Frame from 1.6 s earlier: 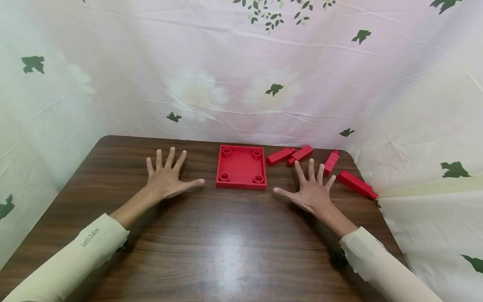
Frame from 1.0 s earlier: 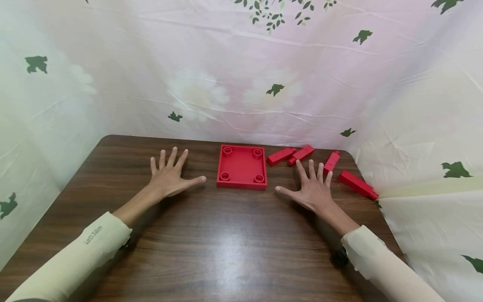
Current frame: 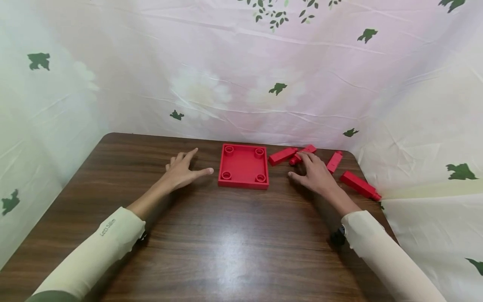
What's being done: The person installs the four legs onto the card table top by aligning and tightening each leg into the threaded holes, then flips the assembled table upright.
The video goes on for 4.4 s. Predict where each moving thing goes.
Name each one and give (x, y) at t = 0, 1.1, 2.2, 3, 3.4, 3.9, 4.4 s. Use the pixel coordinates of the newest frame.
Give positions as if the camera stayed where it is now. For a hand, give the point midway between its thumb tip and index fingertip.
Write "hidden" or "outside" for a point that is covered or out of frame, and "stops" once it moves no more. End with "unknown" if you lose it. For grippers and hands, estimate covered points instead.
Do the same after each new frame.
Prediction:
red table leg: (283, 155) (281, 156) (279, 156) (280, 147) (279, 144) (273, 140) (264, 143)
left hand: (207, 158) (222, 165) (225, 167) stops
right hand: (299, 164) (287, 158) (277, 157) (283, 138) (286, 134) (284, 130) (275, 133)

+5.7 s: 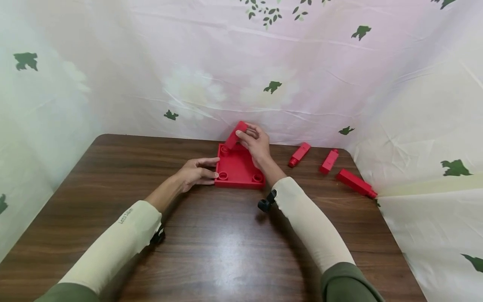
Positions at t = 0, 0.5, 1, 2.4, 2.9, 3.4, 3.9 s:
red table leg: (235, 137) (227, 137) (227, 139) stops
right hand: (243, 126) (232, 126) (230, 128) (226, 127) stops

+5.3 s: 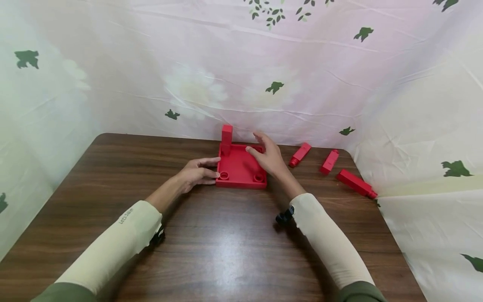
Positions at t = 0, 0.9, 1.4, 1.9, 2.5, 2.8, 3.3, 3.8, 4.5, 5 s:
red table leg: (300, 154) (300, 154) (303, 151) (295, 152) (296, 153) (295, 154) (295, 154) (293, 155) (287, 158) (282, 154)
right hand: (254, 140) (284, 149) (292, 156) (292, 159) (300, 151) (299, 149) (296, 150) (293, 151) (289, 145) (287, 138)

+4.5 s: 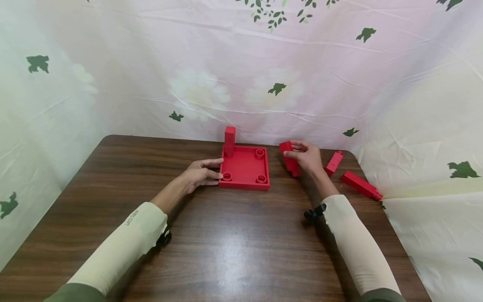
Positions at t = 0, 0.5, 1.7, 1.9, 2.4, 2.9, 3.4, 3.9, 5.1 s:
red table leg: (290, 159) (285, 155) (266, 137) (264, 139) (262, 142) stops
right hand: (291, 146) (290, 139) (278, 126) (274, 128) (266, 129) stops

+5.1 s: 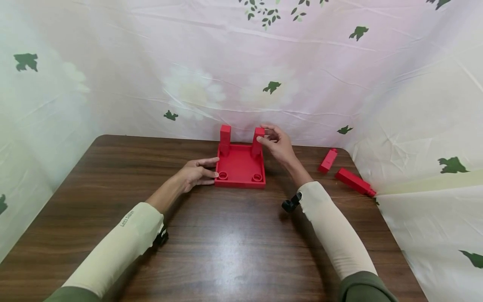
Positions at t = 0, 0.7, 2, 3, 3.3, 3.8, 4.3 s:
red table leg: (328, 161) (328, 161) (328, 161) (325, 161) (318, 161) (306, 160) (299, 160)
right hand: (263, 131) (262, 132) (313, 156) (329, 164) (322, 162) (307, 160) (298, 158)

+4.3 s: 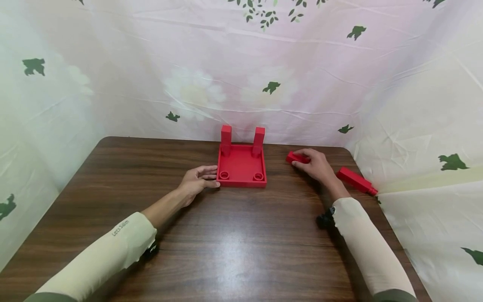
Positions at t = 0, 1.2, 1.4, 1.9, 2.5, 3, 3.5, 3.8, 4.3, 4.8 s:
red table leg: (299, 159) (283, 165) (282, 164) (277, 159) (260, 157) (246, 157) (236, 159) (232, 158) (225, 160) (224, 163)
right hand: (299, 158) (284, 153) (284, 150) (288, 145) (276, 146) (263, 147) (252, 148) (244, 147) (233, 151) (227, 152)

